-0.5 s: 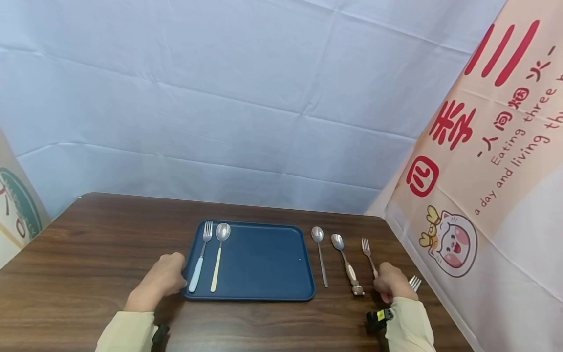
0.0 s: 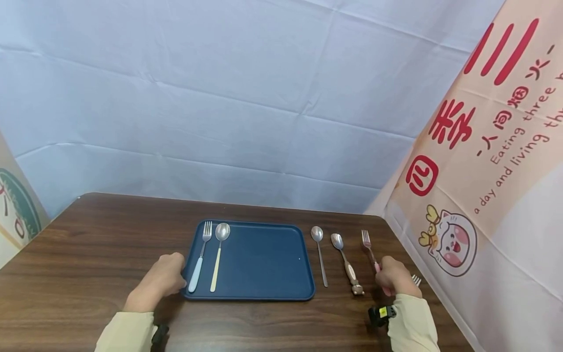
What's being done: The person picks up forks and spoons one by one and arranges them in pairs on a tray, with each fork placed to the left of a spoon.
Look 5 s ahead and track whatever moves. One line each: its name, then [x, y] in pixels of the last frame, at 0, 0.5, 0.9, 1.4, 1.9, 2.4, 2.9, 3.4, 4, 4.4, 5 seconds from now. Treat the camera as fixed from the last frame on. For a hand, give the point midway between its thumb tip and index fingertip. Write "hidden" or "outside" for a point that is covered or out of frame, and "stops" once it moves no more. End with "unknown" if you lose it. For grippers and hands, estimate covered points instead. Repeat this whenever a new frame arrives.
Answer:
pink-handled fork: [370, 262] [366, 259] [355, 256] [342, 254] [329, 252] [314, 251] [302, 251] [291, 252] [277, 252] [267, 254] [251, 256]

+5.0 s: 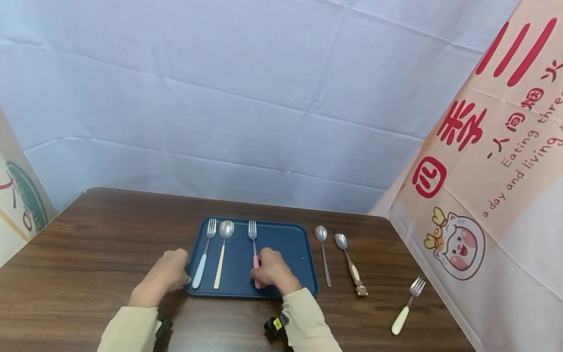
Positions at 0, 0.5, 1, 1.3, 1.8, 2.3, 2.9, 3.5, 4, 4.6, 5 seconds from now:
right hand: [261, 269] [255, 273] [253, 274] [253, 274] [254, 267] [254, 274] [256, 272] [277, 260] [293, 261] [305, 258] [317, 256]

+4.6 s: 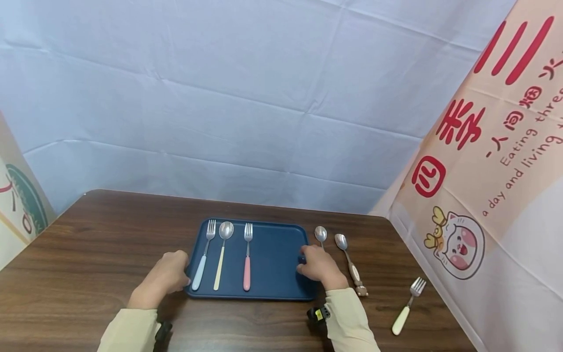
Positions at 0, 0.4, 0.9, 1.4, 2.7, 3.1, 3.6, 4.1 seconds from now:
right hand: [305, 259] [316, 256] [326, 261] [335, 264] [334, 270] stops

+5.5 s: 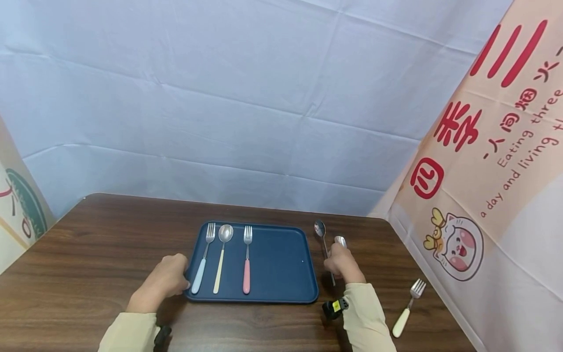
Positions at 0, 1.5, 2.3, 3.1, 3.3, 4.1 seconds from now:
plain silver spoon: [327, 253] [282, 255] [268, 258] [264, 260] stops
right hand: [337, 264] [295, 266] [280, 269] [272, 273] stops

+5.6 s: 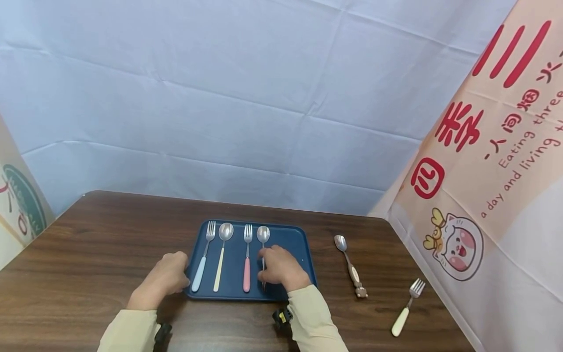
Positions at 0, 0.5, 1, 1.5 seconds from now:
right hand: [266, 267] [275, 265] [293, 261] [312, 258]

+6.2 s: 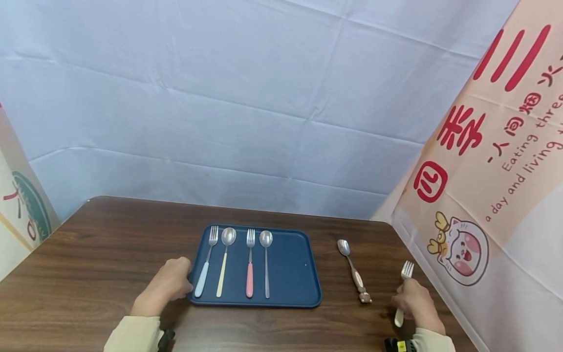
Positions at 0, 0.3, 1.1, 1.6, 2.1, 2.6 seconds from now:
cream-handled fork: [403, 291] [392, 284] [352, 267] [335, 264] [320, 262] [308, 261]
right hand: [404, 298] [395, 294] [354, 272] [338, 269] [323, 267] [311, 266]

